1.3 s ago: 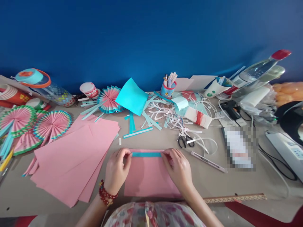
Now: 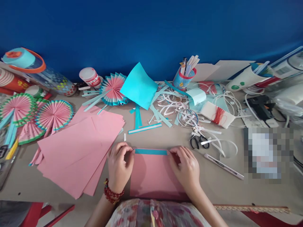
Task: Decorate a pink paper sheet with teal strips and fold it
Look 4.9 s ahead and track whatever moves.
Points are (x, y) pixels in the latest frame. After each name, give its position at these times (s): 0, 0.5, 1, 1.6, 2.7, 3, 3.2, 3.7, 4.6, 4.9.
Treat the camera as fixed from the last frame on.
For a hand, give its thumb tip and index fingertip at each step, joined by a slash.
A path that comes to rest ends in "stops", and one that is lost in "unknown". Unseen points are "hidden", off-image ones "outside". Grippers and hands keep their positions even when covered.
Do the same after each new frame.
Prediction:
teal paper strip: (151, 151) (151, 152) (151, 152) (150, 151) (151, 152) (151, 152) (151, 152) (151, 151) (158, 158) (157, 161)
left hand: (131, 151)/(132, 153) (131, 151)/(132, 153) (131, 151)/(131, 153) (131, 151)/(132, 153) (131, 151)/(132, 152) (131, 151)/(132, 153) (131, 151)/(131, 152) (131, 152)/(131, 153) (147, 179)/(146, 153) (146, 180)/(143, 152)
right hand: (170, 153)/(172, 156) (170, 152)/(171, 155) (170, 152)/(171, 155) (170, 152)/(170, 155) (169, 151)/(170, 155) (169, 151)/(169, 155) (169, 152)/(170, 155) (169, 152)/(169, 155) (175, 154)/(170, 149) (177, 159)/(168, 153)

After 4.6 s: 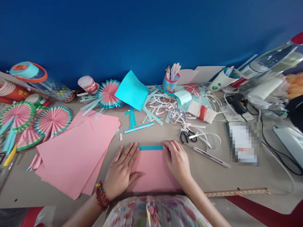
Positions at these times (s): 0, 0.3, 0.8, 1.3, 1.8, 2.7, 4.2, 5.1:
teal paper strip: (149, 148) (148, 150) (143, 150) stops
teal paper strip: (139, 128) (139, 128) (137, 129) (137, 131) (152, 137) (156, 144) (150, 163) (150, 164)
short teal paper scrap: (134, 119) (134, 119) (134, 119) (134, 119) (130, 115) (119, 119) stops
left hand: (143, 173)/(141, 149) (142, 174)/(138, 148) (138, 167)/(132, 145) (129, 133)/(126, 121) (133, 128)/(138, 120) (133, 133)/(135, 129) (145, 168)/(150, 171) (144, 170)/(148, 175)
right hand: (167, 148)/(162, 144) (169, 152)/(161, 148) (142, 129)/(141, 127) (146, 131)/(140, 132) (163, 139)/(158, 139) (167, 147)/(163, 145) (160, 170)/(153, 173) (159, 170)/(153, 174)

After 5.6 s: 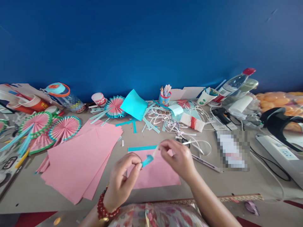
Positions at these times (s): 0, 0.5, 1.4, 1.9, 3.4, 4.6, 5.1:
teal paper strip: (147, 161) (121, 172) (164, 145) (164, 151) (147, 167) (143, 185) (142, 186)
white tape backing strip: (156, 151) (180, 125) hidden hidden hidden hidden hidden
white tape backing strip: hidden hidden (156, 174) (109, 121) (111, 125) stops
left hand: (136, 164)/(138, 171) (108, 170)/(113, 178) (148, 185)/(146, 180) (126, 133)/(127, 125) (130, 164)/(127, 169) (126, 182)/(126, 188) (126, 183)/(125, 188)
right hand: (165, 148)/(162, 151) (179, 125)/(178, 126) (168, 145)/(168, 146) (166, 151)/(166, 152) (164, 167)/(167, 174) (161, 181)/(161, 182) (160, 182)/(160, 182)

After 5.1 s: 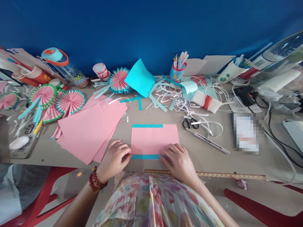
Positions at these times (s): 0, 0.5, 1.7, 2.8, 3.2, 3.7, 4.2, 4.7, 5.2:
teal paper strip: (145, 157) (145, 157) (146, 157) (146, 157) (146, 157) (147, 157) (147, 157) (152, 157) (150, 157)
left hand: (130, 153)/(129, 157) (130, 153)/(128, 158) (129, 153)/(129, 158) (129, 153)/(129, 157) (129, 153)/(128, 157) (130, 153)/(129, 157) (129, 153)/(124, 157) (146, 172)/(152, 153) (138, 177)/(142, 153)
right hand: (162, 155)/(163, 156) (162, 156)/(163, 156) (162, 155)/(162, 156) (162, 156)/(163, 157) (162, 156)/(163, 157) (162, 156)/(165, 157) (165, 155)/(169, 156) (166, 161)/(161, 154) (165, 169)/(162, 153)

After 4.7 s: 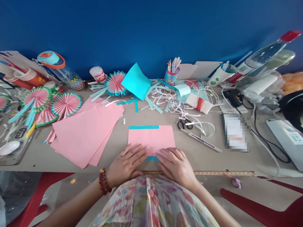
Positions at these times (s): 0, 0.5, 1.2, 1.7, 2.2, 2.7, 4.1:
teal paper strip: (150, 158) (147, 158) (148, 150) stops
left hand: (144, 172)/(149, 154) (135, 179)/(139, 155) (140, 178)/(144, 153) (133, 178)/(132, 151) (129, 107)/(132, 104) (131, 88)/(144, 83) (145, 74)/(146, 78)
right hand: (162, 161)/(158, 155) (162, 170)/(159, 153) (159, 162)/(157, 143) (162, 163)/(160, 144) (172, 147)/(169, 135) (174, 145)/(171, 137) (173, 142)/(171, 136)

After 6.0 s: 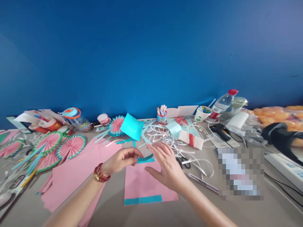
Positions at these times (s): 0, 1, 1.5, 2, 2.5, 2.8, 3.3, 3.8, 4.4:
long teal paper strip: (145, 158) (142, 155) (147, 164) (140, 152) (141, 151) (142, 151) (139, 154) stops
left hand: (137, 159)/(141, 157) (127, 158)/(128, 158) (131, 163)/(133, 163) (127, 151)/(128, 152) (127, 149)/(130, 151) (126, 152)/(128, 154) (135, 150)/(133, 149) (126, 142)/(126, 141) (117, 143)/(116, 144)
right hand: (149, 165)/(148, 147) (162, 153)/(165, 158) (171, 163)/(173, 167) (160, 149)/(162, 152) (164, 148)/(162, 152) (164, 149)/(160, 149) (160, 152)/(157, 151) (157, 156)/(156, 157) (173, 154)/(170, 154)

